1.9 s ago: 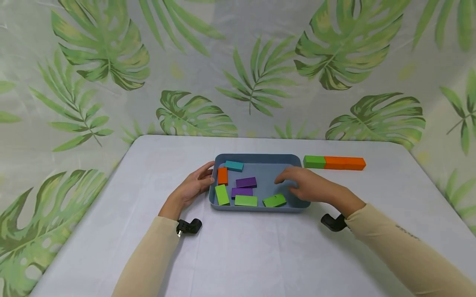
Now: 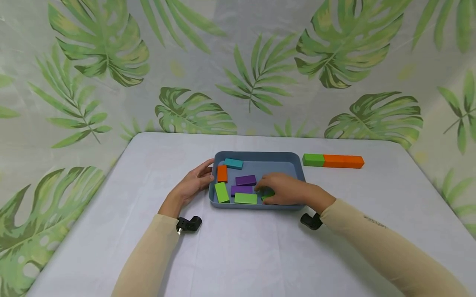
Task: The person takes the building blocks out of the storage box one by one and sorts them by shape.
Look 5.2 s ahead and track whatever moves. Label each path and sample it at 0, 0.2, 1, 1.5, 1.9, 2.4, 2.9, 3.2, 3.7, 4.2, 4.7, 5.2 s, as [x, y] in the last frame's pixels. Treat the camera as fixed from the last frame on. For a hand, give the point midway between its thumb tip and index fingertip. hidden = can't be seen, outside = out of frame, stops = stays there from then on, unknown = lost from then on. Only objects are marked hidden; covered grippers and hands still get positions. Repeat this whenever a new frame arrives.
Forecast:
thick green block: [245, 198] [242, 198] [240, 196] [242, 195] [246, 195] [259, 182] [279, 173] [299, 169] [331, 172] [328, 175] stops
right hand: [262, 197] [252, 197] [246, 199] [245, 196] [251, 193] [258, 181] [278, 172] [298, 168] [330, 172] stops

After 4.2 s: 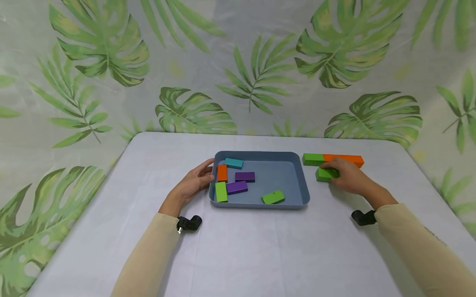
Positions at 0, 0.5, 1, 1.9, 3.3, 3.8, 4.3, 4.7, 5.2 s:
right hand: [327, 173] [327, 173] [328, 173] [328, 171] [327, 168] [324, 162] [303, 162] [270, 166] [238, 178]

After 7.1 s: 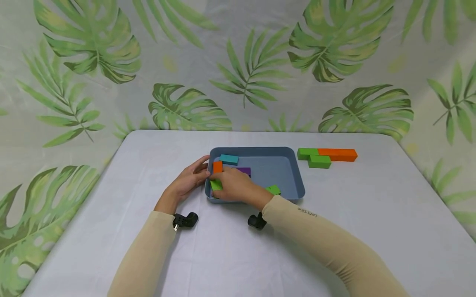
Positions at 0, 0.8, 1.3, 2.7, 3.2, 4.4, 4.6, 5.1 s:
thick green block: [216, 186] [219, 187] [230, 180] [305, 150] [340, 163] [343, 169] stops
right hand: [215, 185] [224, 187] [233, 178] [306, 149] [338, 162] [343, 168] stops

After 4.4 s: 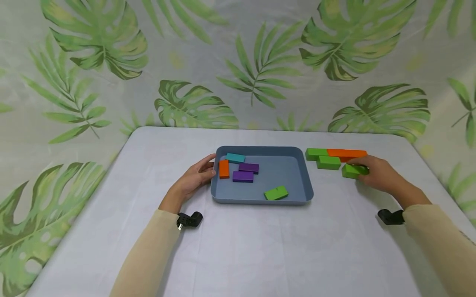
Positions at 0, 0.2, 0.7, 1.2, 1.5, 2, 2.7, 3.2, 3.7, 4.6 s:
right hand: [353, 170] [355, 171] [356, 170] [354, 168] [352, 167] [350, 166] [350, 165] [350, 165] [344, 157] [303, 172]

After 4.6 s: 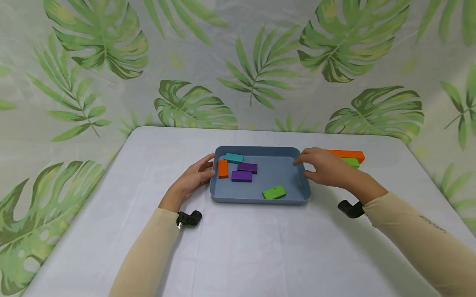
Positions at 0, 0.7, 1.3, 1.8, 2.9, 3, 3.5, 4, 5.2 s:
flat green block: [274, 193] [273, 194] [273, 192] [277, 178] [333, 173] [332, 174] [325, 180] stops
right hand: [301, 171] [274, 196] [275, 193] [278, 180] [332, 175] [331, 175] [324, 179] [319, 181] [322, 176]

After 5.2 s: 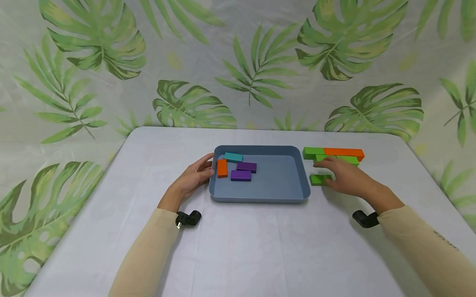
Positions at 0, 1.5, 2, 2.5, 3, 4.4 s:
dark purple block: [246, 167] [246, 167] [245, 167] [246, 167] [247, 167] [283, 155]
right hand: [321, 174] [261, 160] [248, 165] [251, 166] [250, 166] [282, 156]

